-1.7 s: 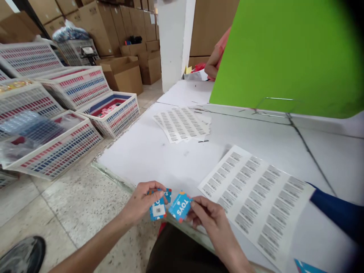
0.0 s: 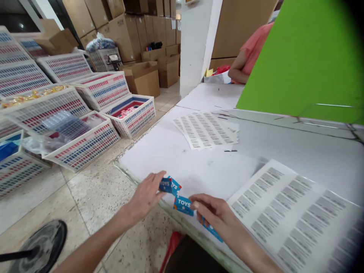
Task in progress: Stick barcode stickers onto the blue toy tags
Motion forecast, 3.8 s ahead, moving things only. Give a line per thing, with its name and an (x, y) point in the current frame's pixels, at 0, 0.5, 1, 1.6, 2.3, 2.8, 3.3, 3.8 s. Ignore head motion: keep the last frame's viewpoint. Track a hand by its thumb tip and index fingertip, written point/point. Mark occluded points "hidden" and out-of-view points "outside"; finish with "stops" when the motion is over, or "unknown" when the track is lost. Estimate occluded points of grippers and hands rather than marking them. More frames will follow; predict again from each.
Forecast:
blue TOYS tag: (166, 184) (159, 178) (163, 171) stops
blue TOYS tag: (243, 246) (243, 246) (243, 246) (243, 246) (243, 246) (270, 264) (280, 263) (280, 263)
white barcode sticker sheet: (296, 220) (296, 220) (296, 220) (296, 220) (292, 209) (361, 192) stops
left hand: (166, 192)/(169, 177) (161, 183)/(164, 176) (191, 219)/(195, 193) outside outside/(275, 254) outside outside outside
right hand: (191, 202)/(186, 203) (225, 249)/(217, 234) outside outside outside outside outside outside

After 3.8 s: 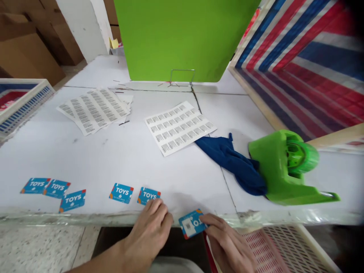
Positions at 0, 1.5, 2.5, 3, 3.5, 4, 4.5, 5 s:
blue TOYS tag: (73, 200) (73, 200) (73, 200) (95, 198) (99, 201) (104, 203) (102, 201) (102, 201)
blue TOYS tag: (121, 193) (131, 196) (126, 200) stops
blue TOYS tag: (193, 224) (168, 197) (166, 198) (171, 198) stops
left hand: (165, 234)/(170, 228) (147, 225)/(142, 192) (106, 227)/(91, 195) (114, 230)/(104, 197) (122, 237)/(113, 199) (114, 233)/(103, 199) (105, 235)/(91, 199) (113, 235)/(107, 199)
right hand: (212, 233)/(202, 232) (151, 230)/(162, 198) (154, 234)/(157, 200) (166, 230)/(170, 200) (150, 232)/(151, 201) (151, 231)/(152, 201) (137, 234)/(137, 202) (126, 232)/(121, 207)

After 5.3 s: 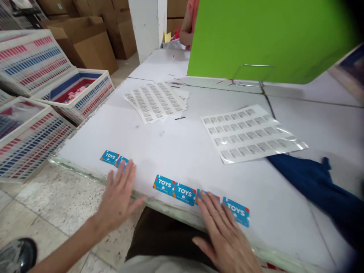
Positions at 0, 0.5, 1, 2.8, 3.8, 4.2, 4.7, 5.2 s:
blue TOYS tag: (110, 158) (121, 165) (122, 169) (126, 167) stops
blue TOYS tag: (123, 163) (138, 172) (141, 178) (142, 175) stops
white barcode sticker sheet: (249, 133) (249, 133) (249, 133) outside (172, 237) (173, 242) (187, 253) (190, 261)
left hand: (145, 196)/(137, 166) (139, 194)/(129, 167) (150, 200)/(144, 171) outside (164, 218)/(161, 213) (185, 217)/(176, 211) (206, 243)/(194, 232) (209, 247)/(192, 232)

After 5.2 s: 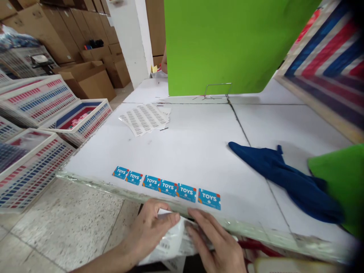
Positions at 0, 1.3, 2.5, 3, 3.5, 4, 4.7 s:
white barcode sticker sheet: (172, 241) (160, 235) (166, 230) (168, 233) (167, 234) (168, 234) (172, 235)
left hand: (176, 214)/(170, 211) (171, 210)/(169, 215) (169, 208)/(165, 214) (172, 209)/(164, 215) (172, 211)/(167, 212) (171, 208)/(163, 209) (175, 208)/(166, 210)
right hand: (192, 231)/(185, 218) (181, 221)/(175, 213) (184, 218)/(179, 214) (184, 213)/(182, 224) (182, 219)/(175, 214) (188, 226)/(182, 210) (193, 229)/(187, 212)

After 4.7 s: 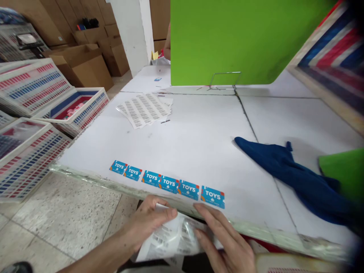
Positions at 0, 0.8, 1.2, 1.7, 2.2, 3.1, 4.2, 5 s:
white barcode sticker sheet: (173, 238) (185, 236) (192, 243) (195, 242) (197, 243) (196, 243) (190, 245) (193, 251)
left hand: (177, 209)/(167, 209) (196, 235)/(196, 247) (200, 235)/(203, 237) (207, 238)/(205, 235) (208, 234)/(206, 231) (206, 236)/(207, 220) (203, 231)/(201, 227) (195, 255)/(190, 260)
right hand: (197, 231)/(191, 214) (222, 188)/(220, 191) (215, 189)/(214, 194) (215, 189)/(213, 194) (215, 190)/(213, 195) (215, 190)/(212, 194) (219, 200)/(218, 192) (213, 201)/(214, 197)

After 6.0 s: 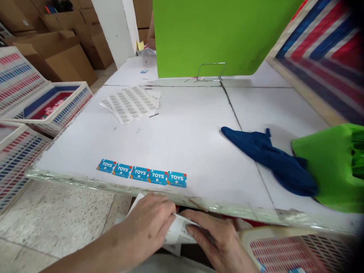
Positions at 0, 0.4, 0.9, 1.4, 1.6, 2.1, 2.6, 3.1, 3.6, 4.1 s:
white barcode sticker sheet: (171, 227) (160, 235) (159, 232) (163, 218) (158, 219) (154, 219) (154, 219) (152, 220) (152, 220) (149, 222)
left hand: (173, 214)/(174, 228) (169, 212)/(163, 226) (167, 210)/(158, 220) (165, 211)/(164, 221) (165, 217)/(171, 221) (166, 218)/(173, 216) (166, 218)/(173, 216) (169, 218)/(174, 210) (170, 226)/(174, 207) (174, 217)/(175, 209)
right hand: (190, 229)/(179, 221) (186, 230)/(180, 226) (187, 223)/(181, 211) (193, 187)/(193, 189) (183, 176)/(182, 180) (179, 175)/(179, 181) (179, 175)/(178, 182) (179, 176)/(178, 181) (177, 174)/(179, 163) (180, 169)/(182, 160)

